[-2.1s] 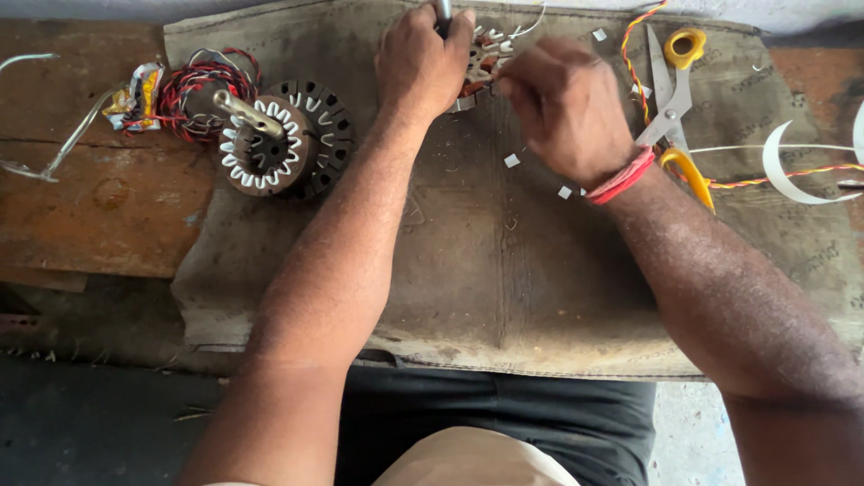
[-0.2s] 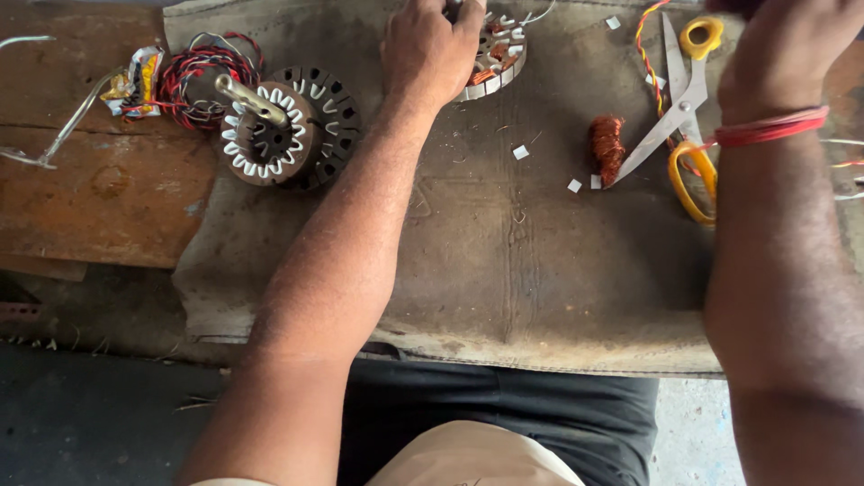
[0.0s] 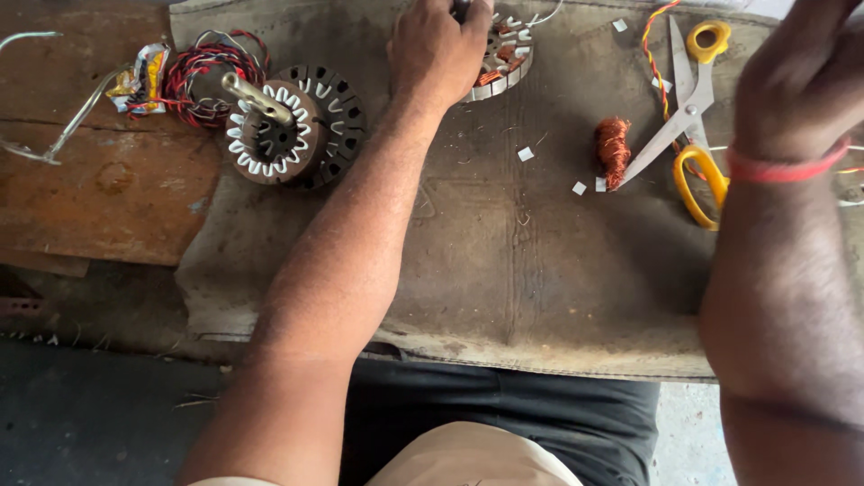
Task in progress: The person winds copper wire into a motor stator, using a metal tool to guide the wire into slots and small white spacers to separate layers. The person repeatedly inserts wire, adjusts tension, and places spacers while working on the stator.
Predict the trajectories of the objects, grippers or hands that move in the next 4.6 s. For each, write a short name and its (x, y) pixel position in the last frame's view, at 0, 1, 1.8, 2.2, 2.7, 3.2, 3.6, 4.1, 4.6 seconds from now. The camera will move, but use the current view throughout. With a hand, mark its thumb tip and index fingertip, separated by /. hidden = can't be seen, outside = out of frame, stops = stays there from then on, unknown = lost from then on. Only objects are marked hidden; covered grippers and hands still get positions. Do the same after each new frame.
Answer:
right hand: (801, 17)/(804, 18) (601, 89)/(610, 89) (569, 101)/(565, 134) (544, 138)/(527, 155) outside/(661, 13) (517, 98)/(522, 98) (518, 91)/(512, 80) (634, 63)/(620, 54) (740, 20)/outside

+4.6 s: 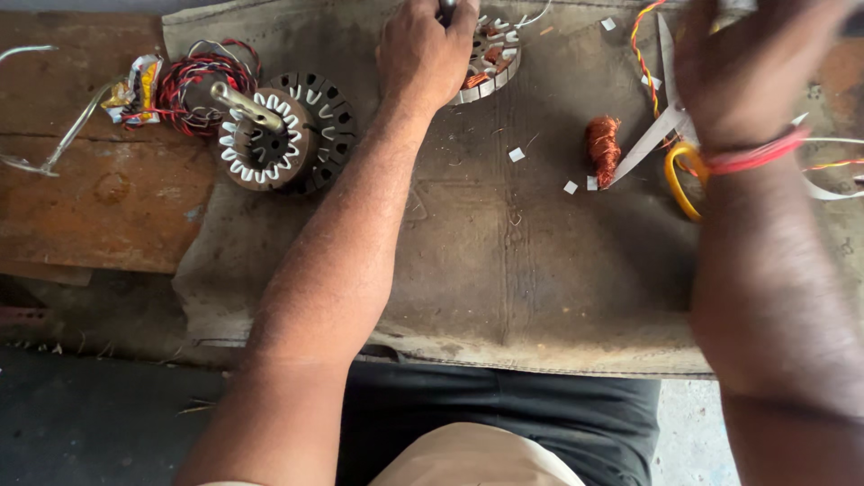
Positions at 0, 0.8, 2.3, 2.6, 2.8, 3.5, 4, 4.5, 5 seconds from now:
right hand: (723, 16)/outside (523, 122)/(524, 113) (712, 6)/(690, 15) unknown

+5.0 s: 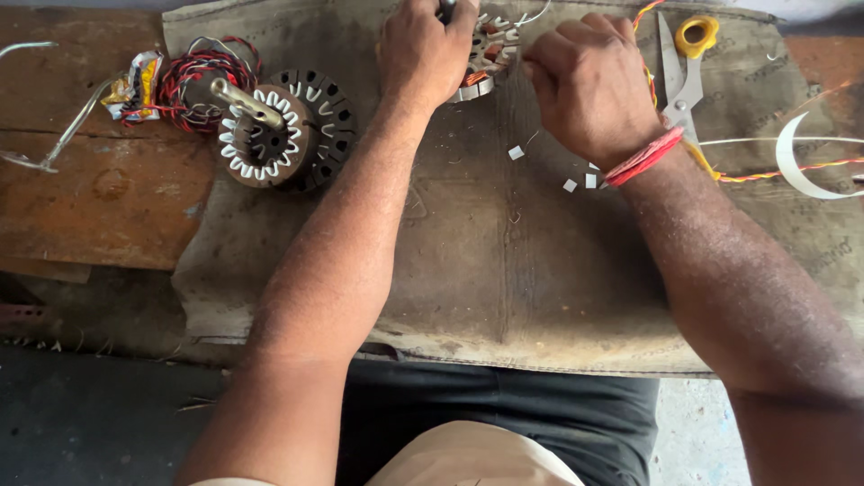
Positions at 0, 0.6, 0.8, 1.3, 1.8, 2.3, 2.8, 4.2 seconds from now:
right hand: (533, 70)/(533, 63) (597, 63)/(596, 66) (630, 56)/(620, 50) (598, 65)/(590, 78) (529, 123)/(521, 112) (529, 132)/(523, 134) (498, 143)/(489, 151) unknown

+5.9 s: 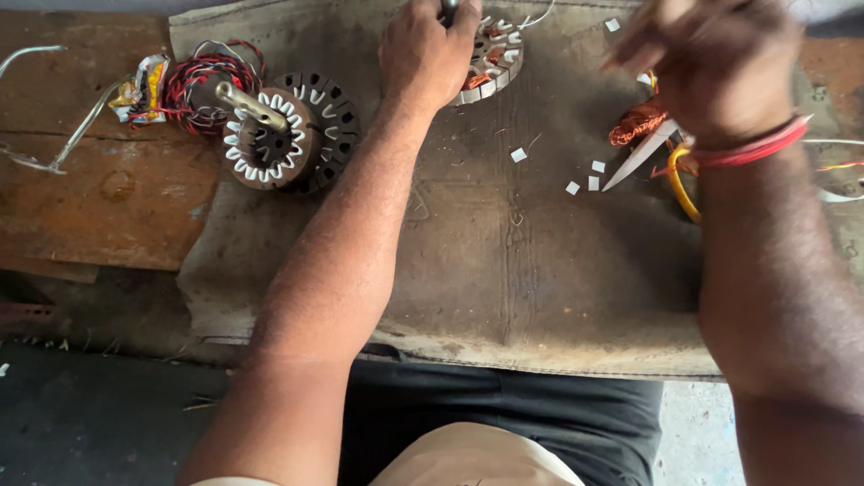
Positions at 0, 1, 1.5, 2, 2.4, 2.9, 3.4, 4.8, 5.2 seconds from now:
bundle of wound copper wire: (640, 120) (620, 73) (596, 59) (566, 37) outside (602, 65) (556, 40) outside (576, 64)
left hand: outside/(450, 7) (535, 6)/(525, 5) (598, 81)/(607, 34) (575, 59)/(574, 22) (551, 9)/outside (588, 87)/(599, 53) (567, 61)/(578, 36) (558, 20)/(558, 1) (566, 64)/(575, 43)
right hand: (689, 18)/(666, 42) (628, 101)/(627, 76) (633, 45)/(606, 53) (687, 28)/outside (603, 49)/(602, 41) (633, 6)/(623, 37) (601, 40)/(607, 63) (588, 55)/(604, 80) (599, 49)/(609, 65)

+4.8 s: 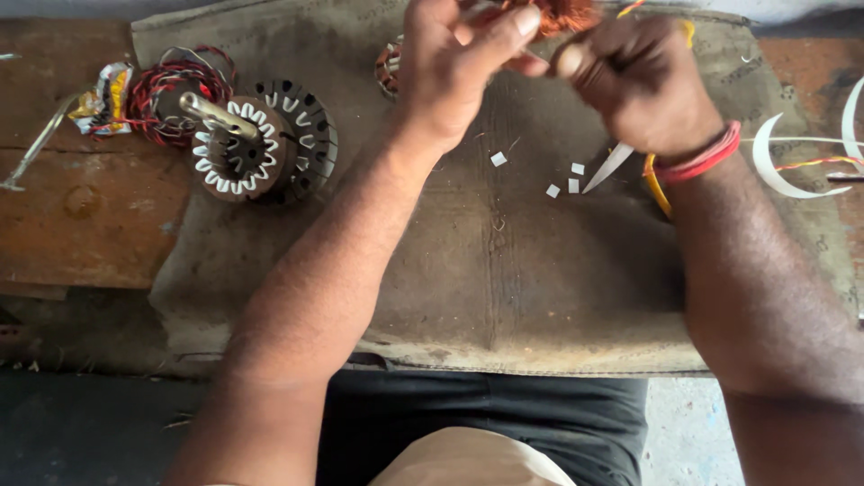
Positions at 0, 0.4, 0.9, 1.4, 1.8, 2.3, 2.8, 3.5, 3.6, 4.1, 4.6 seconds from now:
bundle of wound copper wire: (553, 14) (553, 83) (532, 64) (514, 31) (555, 27) (529, 55) (555, 24) (528, 26) (526, 25) (533, 32) (545, 35)
left hand: (535, 31)/(535, 12) (544, 75)/(553, 53) (547, 66)/(549, 50) (546, 36)/(539, 25) (527, 15)/(537, 3) (554, 62)/(541, 47) (534, 17)/(536, 10) (529, 42)/outside (527, 44)/outside (535, 50)/(530, 8) (543, 54)/(538, 10)
right hand: (566, 65)/(583, 89) (577, 58)/(587, 74) (586, 53)/(590, 64) (563, 67)/(574, 78) (576, 55)/(575, 64) (577, 45)/(591, 56) (547, 85)/(556, 61) (611, 34)/outside (625, 23)/outside (590, 43)/(595, 16) (563, 71)/(569, 32)

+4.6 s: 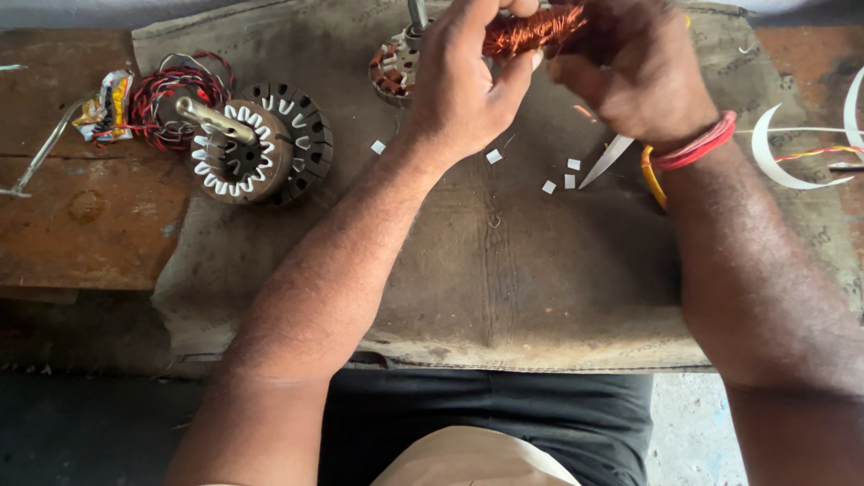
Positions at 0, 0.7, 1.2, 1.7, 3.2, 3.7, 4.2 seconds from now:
bundle of wound copper wire: (532, 30) (524, 28) (528, 25) (521, 25) (503, 18) stops
left hand: (532, 49)/(524, 5) (525, 47)/(513, 9) (529, 43)/outside (526, 42)/outside (488, 27)/(498, 24) (508, 24)/(506, 19) (528, 31)/(516, 3)
right hand: (552, 66)/(557, 25) (555, 52)/(559, 21) (614, 23)/(619, 17) (624, 20)/(624, 23) (607, 23)/(609, 19) (585, 40)/(603, 5) (577, 44)/(593, 3)

